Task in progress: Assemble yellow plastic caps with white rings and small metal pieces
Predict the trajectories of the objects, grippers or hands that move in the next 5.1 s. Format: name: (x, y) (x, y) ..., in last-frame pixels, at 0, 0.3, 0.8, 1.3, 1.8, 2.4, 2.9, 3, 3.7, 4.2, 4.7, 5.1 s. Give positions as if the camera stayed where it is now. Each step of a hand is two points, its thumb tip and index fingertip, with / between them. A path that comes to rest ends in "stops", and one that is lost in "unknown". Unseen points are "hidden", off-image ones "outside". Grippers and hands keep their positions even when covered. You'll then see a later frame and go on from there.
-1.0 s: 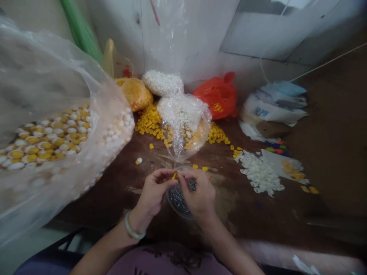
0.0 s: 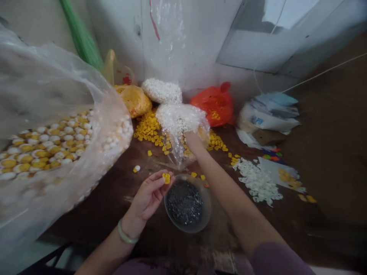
yellow plastic shell: (166, 178) (163, 177) (165, 179) (161, 178) (173, 182) (188, 184) (184, 183) (184, 183) (183, 186) (192, 189) (194, 191) (179, 183)
yellow plastic cover: (203, 177) (203, 177) (203, 177) (203, 177) (206, 174) (207, 180) (193, 181) (193, 181) (198, 186) (212, 190) (213, 192) (195, 183)
left hand: (166, 180)/(166, 172) (164, 180)/(163, 171) (165, 181)/(164, 173) (161, 181)/(159, 173) (174, 185)/(171, 176) (188, 187)/(183, 178) (187, 188)/(181, 179) (185, 187)/(179, 180) (183, 187)/(180, 182) (190, 189)/(187, 182) (189, 191)/(196, 190) (181, 185)/(176, 179)
right hand: (186, 138)/(185, 137) (180, 142)/(183, 139) (182, 142)/(181, 142) (210, 143)/(207, 143) (202, 175)/(202, 174) (199, 180)/(195, 180) (189, 185)/(187, 185) (188, 185)/(187, 187) (181, 190)/(182, 179) (196, 190)/(194, 185) (193, 192)/(192, 188) (246, 183)/(238, 180)

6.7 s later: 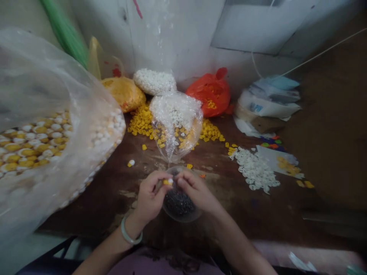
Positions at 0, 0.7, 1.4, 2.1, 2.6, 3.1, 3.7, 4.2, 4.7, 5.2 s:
yellow plastic shell: (166, 183) (160, 174) (164, 175) (169, 182) (167, 179) (170, 186) (164, 179) (164, 180) (149, 179) (142, 178)
yellow plastic cover: (166, 182) (161, 173) (164, 174) (170, 181) (168, 178) (166, 178) (164, 178) (164, 179) (149, 178) hidden
white plastic ring: (170, 181) (163, 174) hidden hidden hidden hidden hidden hidden hidden hidden
white plastic cap: hidden hidden (169, 170) (173, 177) (172, 174) (174, 177) (167, 179) (168, 179) (152, 178) (138, 177)
left hand: (169, 184)/(171, 180) (162, 173)/(162, 167) (166, 177)/(165, 169) (174, 186)/(172, 176) (171, 182)/(170, 172) (172, 188)/(177, 177) (171, 183)/(167, 174) (167, 183)/(167, 174) (157, 181)/(158, 175) (140, 179)/(141, 174)
right hand: (178, 176)/(178, 182) (177, 138)/(175, 136) (173, 172)/(171, 173) (174, 176)/(175, 173) (176, 174)/(182, 169) (174, 180)/(178, 176) (173, 183)/(166, 181) (173, 182)/(169, 181) (165, 176)/(158, 176) (141, 149)/(137, 148)

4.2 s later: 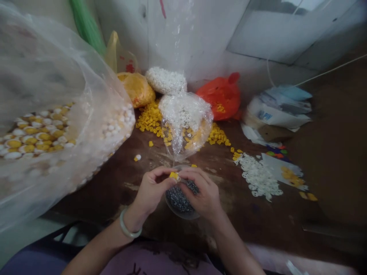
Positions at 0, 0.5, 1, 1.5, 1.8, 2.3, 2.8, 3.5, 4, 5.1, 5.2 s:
yellow plastic shell: (174, 176) (157, 174) (149, 172) (142, 171) (139, 171) stops
yellow plastic cover: (174, 175) (157, 174) hidden hidden hidden hidden hidden hidden hidden hidden hidden
white plastic cap: (177, 176) (160, 174) (143, 172) stops
yellow plastic shell: (151, 144) (151, 144) (148, 138) (159, 167) (162, 171) (171, 180) (174, 187) (181, 190) (184, 181) (178, 172) (177, 172)
left hand: (177, 180)/(177, 171) (165, 177)/(166, 171) (146, 174)/(147, 169) (158, 172)/(155, 163) (161, 172)/(161, 166) (171, 181)/(172, 175) (173, 187)/(175, 182) (180, 188)/(180, 186) (180, 181)/(181, 175) (181, 177)/(176, 170) (180, 176)/(176, 169)
right hand: (182, 179)/(179, 177) (173, 173)/(166, 172) (149, 145)/(144, 144) (157, 172)/(160, 163) (175, 177)/(171, 169) (178, 189)/(174, 189) (185, 179)/(184, 183) (182, 183)/(176, 186) (216, 146)/(210, 144) (184, 173)/(181, 171) (183, 173)/(180, 172)

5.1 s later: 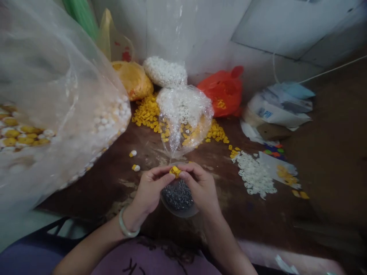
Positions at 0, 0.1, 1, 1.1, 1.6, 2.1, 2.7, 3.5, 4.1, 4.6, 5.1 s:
yellow plastic shell: (174, 172) (174, 171) (168, 172) (171, 174) (172, 175) (188, 186) (185, 180) (183, 184) (186, 184) (185, 188) (186, 192)
yellow plastic cover: (177, 170) (175, 170) (169, 172) (172, 173) (173, 174) (189, 185) (185, 179) (183, 183) (186, 183) (185, 188) hidden
left hand: (177, 176)/(173, 168) (176, 175)/(172, 167) (174, 177)/(170, 167) (173, 176)/(171, 166) (173, 175)/(174, 169) (194, 191)/(194, 181) (185, 185)/(184, 173) (183, 190)/(186, 183) (184, 188)/(188, 181) (182, 191)/(188, 184) (183, 194)/(192, 190)
right hand: (180, 171)/(177, 170) (180, 171)/(176, 170) (171, 177)/(168, 178) (171, 176)/(171, 165) (179, 177)/(178, 161) (231, 161)/(227, 158) (190, 183)/(184, 177) (187, 190)/(181, 180) (191, 188)/(184, 182) (190, 191)/(183, 187) (189, 195)/(186, 192)

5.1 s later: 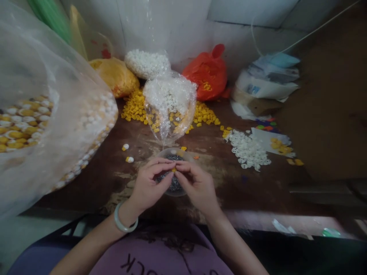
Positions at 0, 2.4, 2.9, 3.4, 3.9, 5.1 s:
yellow plastic shell: (174, 170) hidden hidden hidden hidden (153, 143)
yellow plastic cover: hidden hidden (203, 130) (171, 180) (193, 155) (193, 148)
right hand: (177, 172)/(174, 170) (196, 125)/(197, 122) (202, 127)/(198, 126) (177, 178)/(169, 171) (191, 155)/(193, 154) (174, 176)/(175, 178)

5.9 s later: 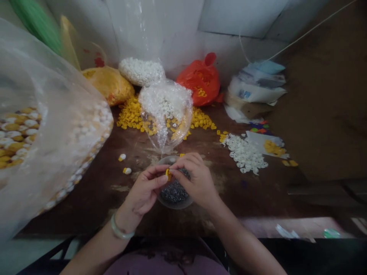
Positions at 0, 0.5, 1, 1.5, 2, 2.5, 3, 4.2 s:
yellow plastic shell: (168, 174) (171, 177) (170, 172) (167, 170) (169, 172) (167, 173) (165, 169) (158, 172)
yellow plastic cover: (191, 155) (191, 155) (191, 155) (191, 155) (189, 153) (175, 171) (171, 164) (160, 170)
left hand: (169, 178)/(167, 168) (172, 179)/(169, 169) (172, 174)/(169, 166) (167, 170)/(166, 163) (170, 171)/(167, 165) (165, 171)/(165, 167) (167, 171)/(161, 165) (158, 175)/(154, 175)
right hand: (172, 167)/(170, 171) (176, 169)/(169, 172) (212, 151)/(207, 145) (203, 155)/(200, 152) (192, 152)/(185, 147) (177, 174)/(175, 166) (174, 163)/(175, 170) (156, 174)/(161, 166)

